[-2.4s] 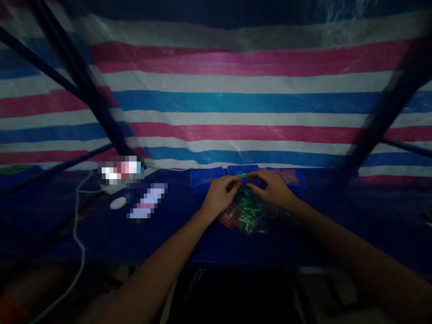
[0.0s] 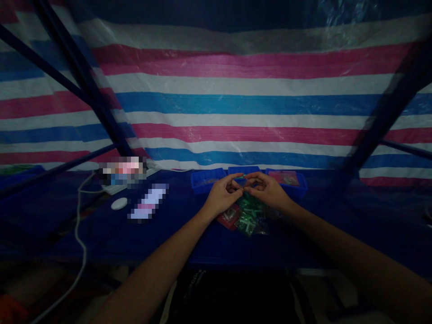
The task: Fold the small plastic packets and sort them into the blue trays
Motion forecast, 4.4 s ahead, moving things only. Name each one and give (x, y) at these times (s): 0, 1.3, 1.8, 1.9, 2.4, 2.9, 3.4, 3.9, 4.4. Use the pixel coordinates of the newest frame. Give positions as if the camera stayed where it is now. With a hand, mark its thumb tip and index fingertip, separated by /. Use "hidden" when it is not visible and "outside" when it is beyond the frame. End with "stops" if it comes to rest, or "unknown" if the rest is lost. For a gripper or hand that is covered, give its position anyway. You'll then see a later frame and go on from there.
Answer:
small clear bluish packet: hidden hidden hidden hidden hidden hidden (230, 192) (226, 183) (241, 183)
left hand: (243, 191)/(244, 176) (239, 182)/(240, 182) (244, 189)/(241, 174) (243, 187)/(240, 174) (215, 179)/(218, 178) (229, 185)/(232, 184) (229, 197)/(235, 191) (228, 182)/(231, 175) (238, 183)/(236, 175)
right hand: (247, 190)/(246, 179) (245, 194)/(244, 188) (247, 188)/(246, 182) (248, 188)/(247, 180) (247, 192)/(244, 186) (244, 198)/(241, 195) (251, 189)/(246, 186) (251, 189)/(246, 185) (246, 191)/(244, 183)

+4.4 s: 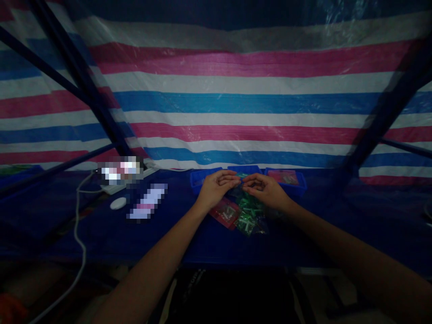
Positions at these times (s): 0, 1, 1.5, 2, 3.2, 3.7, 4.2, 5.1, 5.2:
small clear bluish packet: (240, 183) (218, 173) (208, 180) (208, 180) hidden hidden hidden hidden hidden
small green packet: hidden hidden (249, 195) (243, 196) (243, 181) (247, 173) (243, 175) stops
small green packet: hidden hidden hidden hidden hidden hidden (244, 200) (243, 191) (244, 186)
left hand: (237, 183)/(236, 175) (218, 168)/(216, 165) (233, 186)/(237, 182) (241, 198)/(241, 193) (237, 180)/(242, 179) (242, 187)/(244, 182) (247, 204)/(248, 195) (242, 196)/(245, 187) (243, 194)/(246, 183)
right hand: (245, 190)/(244, 182) (247, 201)/(243, 194) (250, 200)/(245, 192) (252, 196)/(246, 194) (249, 187)/(247, 184) (254, 177)/(251, 174) (255, 182)/(251, 178) (250, 187)/(246, 181) (248, 190)/(246, 179)

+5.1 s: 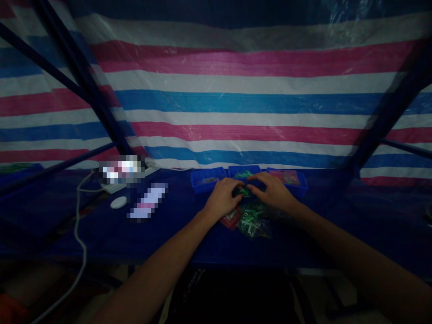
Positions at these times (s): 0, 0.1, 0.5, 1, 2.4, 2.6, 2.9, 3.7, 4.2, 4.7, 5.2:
small green packet: (244, 191) (245, 186) (247, 178) (249, 176) (240, 177) (244, 182) (247, 180) (247, 181) (248, 176) (240, 177) (243, 175)
left hand: (243, 196)/(246, 187) (245, 193)/(247, 183) (245, 188)/(244, 177) (243, 182)/(243, 177) (241, 184)/(242, 173) (248, 190)/(246, 172) (242, 185)/(241, 181) (245, 186)/(245, 184) (242, 181)/(244, 174) (234, 180)/(230, 168) (215, 173)/(220, 170)
right hand: (251, 187)/(248, 181) (249, 189)/(247, 178) (250, 187)/(251, 177) (252, 182)/(256, 176) (251, 183)/(252, 176) (251, 184)/(251, 174) (253, 182)/(254, 176) (248, 191)/(247, 180) (252, 182)/(255, 177) (252, 183)/(248, 180) (253, 184)/(247, 182)

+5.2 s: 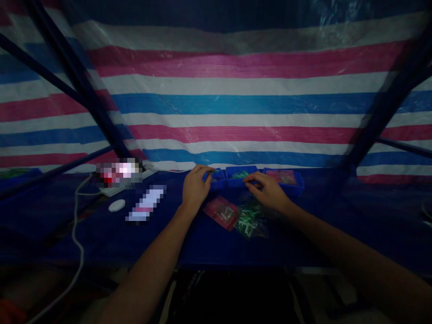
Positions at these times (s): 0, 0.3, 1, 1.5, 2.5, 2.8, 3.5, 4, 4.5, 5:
small clear bluish packet: hidden hidden hidden (251, 193) (244, 187) stops
left hand: (212, 174)/(217, 171) (230, 183)/(232, 173) (246, 205)/(249, 193) (235, 195)/(240, 192) (242, 189)/(242, 192) (243, 193)/(244, 194) (244, 193)/(246, 192) (240, 194)/(244, 194) (239, 193)/(242, 192) (244, 194)/(245, 185)
right hand: (249, 185)/(244, 183) (248, 186)/(239, 178) (253, 181)/(248, 180) (252, 194)/(251, 190) (246, 191)/(244, 180) (247, 195)/(244, 182) (247, 190)/(247, 181) (245, 192)/(244, 182) (244, 192)/(243, 184) (245, 185)/(247, 181)

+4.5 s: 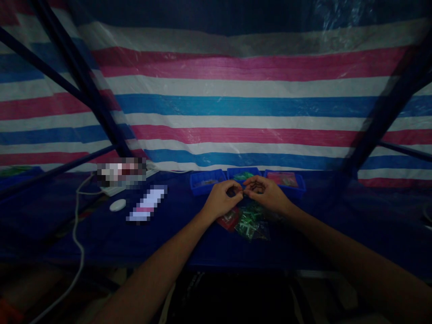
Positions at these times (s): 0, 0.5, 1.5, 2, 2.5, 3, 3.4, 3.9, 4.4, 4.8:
small clear bluish packet: hidden hidden hidden hidden hidden hidden (252, 197) (248, 184) (246, 185) (246, 187)
green packet of metal parts: (249, 229) (249, 229) (249, 229) (249, 229) (246, 225) (240, 227) stops
left hand: (241, 194)/(244, 193) (247, 196)/(247, 186) (235, 186)/(241, 186) (225, 181)/(224, 180) (233, 185)/(236, 183) (237, 190)/(241, 188) (241, 193)/(246, 191) (252, 203)/(248, 174) (245, 188)/(242, 174) (242, 187)/(243, 185)
right hand: (246, 193)/(245, 185) (247, 186)/(249, 183) (250, 188)/(246, 188) (251, 192)/(242, 192) (256, 244)/(236, 208) (250, 210)/(242, 199) (247, 199)/(244, 197) (251, 177)/(248, 178) (250, 177)/(247, 178) (247, 186)/(247, 180)

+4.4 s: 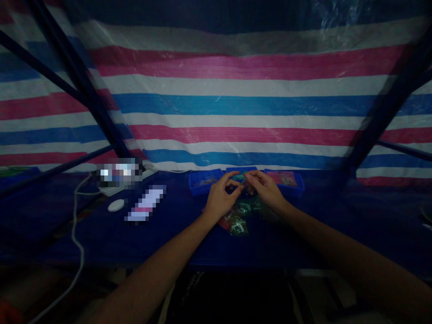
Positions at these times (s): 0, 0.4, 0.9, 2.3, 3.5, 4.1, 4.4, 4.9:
left hand: (243, 187)/(241, 174) (241, 186)/(241, 184) (243, 194)/(245, 185) (240, 187)/(242, 184) (240, 193)/(241, 193) (240, 193)/(241, 188) (243, 191)/(244, 190) (239, 185)/(240, 186)
right hand: (249, 177)/(246, 178) (245, 186)/(245, 180) (245, 193)/(243, 183) (246, 185)/(246, 183) (244, 190)/(245, 182) (246, 187)/(246, 180) (246, 186)/(247, 179) (243, 192)/(242, 188)

